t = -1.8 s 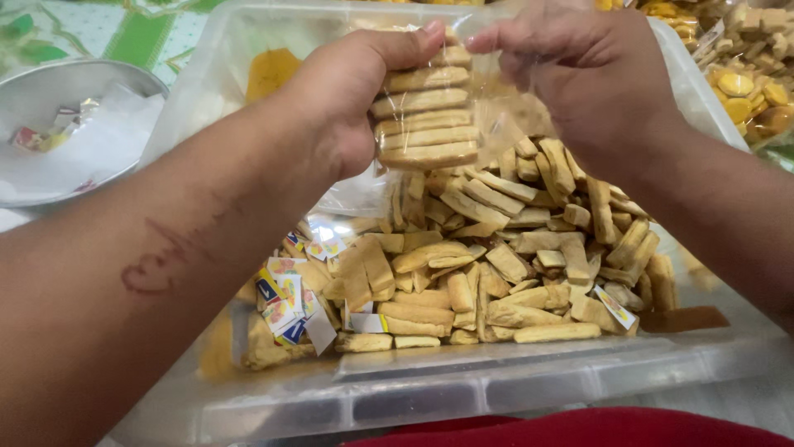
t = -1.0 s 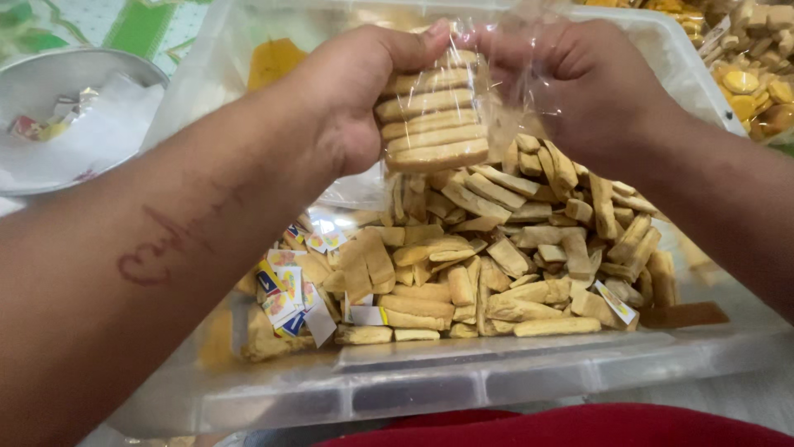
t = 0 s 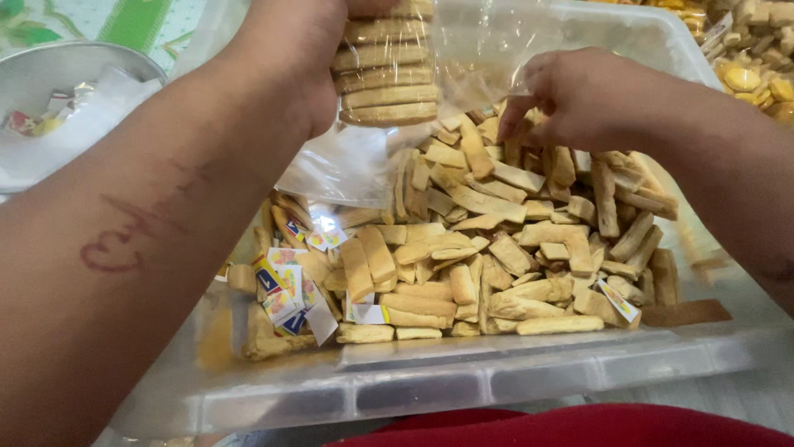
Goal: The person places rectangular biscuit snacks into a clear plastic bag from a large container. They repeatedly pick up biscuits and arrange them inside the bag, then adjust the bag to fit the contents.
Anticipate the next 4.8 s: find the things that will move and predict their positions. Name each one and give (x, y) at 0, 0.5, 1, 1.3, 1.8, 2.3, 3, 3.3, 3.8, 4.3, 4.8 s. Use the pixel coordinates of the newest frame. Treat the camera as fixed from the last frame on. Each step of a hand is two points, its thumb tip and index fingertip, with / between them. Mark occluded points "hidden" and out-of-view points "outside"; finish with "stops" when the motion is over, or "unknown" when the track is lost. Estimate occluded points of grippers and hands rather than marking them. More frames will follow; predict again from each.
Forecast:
clear plastic bag of stacked biscuits: (409, 62) (406, 56) (408, 56) (408, 53) (413, 52) (417, 51) (425, 55) (419, 62) (416, 55) (425, 57) (456, 76)
rectangular biscuit stick: hidden hidden hidden hidden hidden hidden hidden hidden (526, 95) outside (505, 7)
left hand: outside outside outside outside outside outside outside outside outside outside outside/(448, 11)
right hand: (525, 143)/(506, 132) (587, 76)/(565, 81) (514, 139)/(488, 106) (534, 62)/(542, 56) (493, 176)/(475, 161) outside (449, 179)/(421, 154) (467, 184)/(451, 163) (564, 60)/(556, 59) (606, 13)/(603, 15) (553, 19)/(560, 26)

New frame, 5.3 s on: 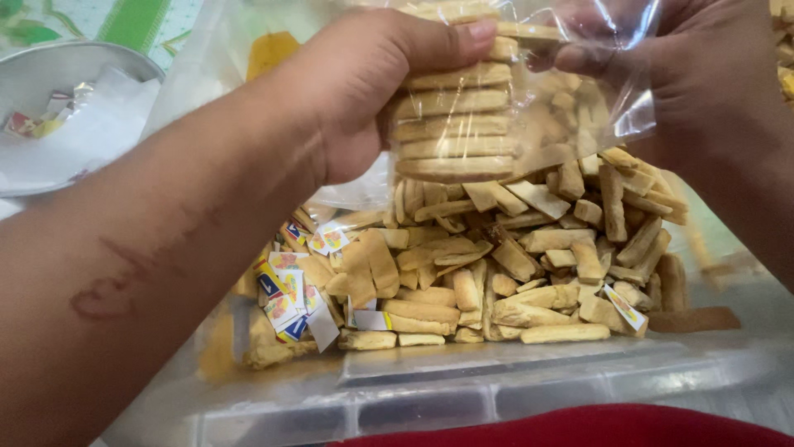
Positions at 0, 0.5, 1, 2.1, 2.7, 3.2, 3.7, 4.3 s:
clear plastic bag of stacked biscuits: (484, 97) (472, 80) (466, 116) (461, 146) (468, 162) (403, 126) (416, 156) (423, 164)
rectangular biscuit stick: (519, 32) (509, 15) (500, 61) (482, 96) hidden hidden hidden hidden
left hand: (489, 29)/(502, 48) (478, 11)/(484, 30) (492, 68)/(498, 73) (485, 94)/(488, 109) (500, 121)/(508, 127) (409, 56)/(402, 89) (426, 148)/(415, 97) (431, 153)/(428, 109)
right hand: (575, 38)/(575, 45) (569, 29)/(560, 26) (540, 59)/(534, 52) (518, 107)/(485, 52) (518, 127)/(486, 94) (534, 166)/(574, 164) (311, 315)/(258, 319) (318, 323)/(292, 309)

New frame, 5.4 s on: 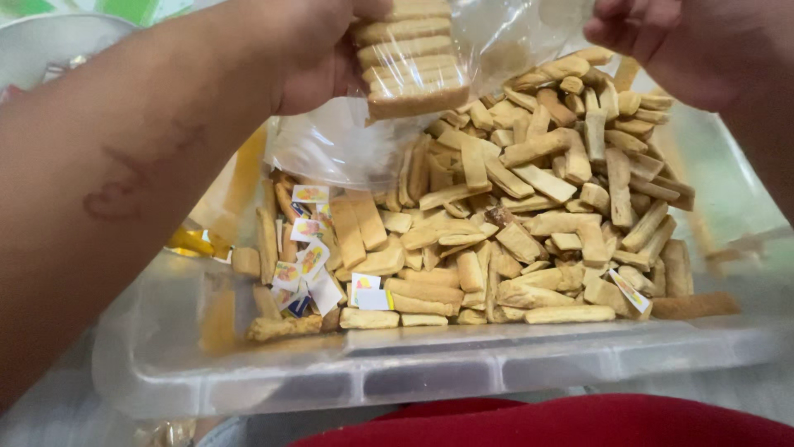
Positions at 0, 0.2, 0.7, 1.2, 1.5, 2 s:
clear plastic bag of stacked biscuits: (428, 56) (447, 46) (472, 57) (462, 81) (455, 94) (453, 113)
left hand: outside/(407, 17) outside (420, 5)/(449, 32) (426, 25)/(446, 47) (428, 38)/(446, 56) (444, 55)/(449, 90)

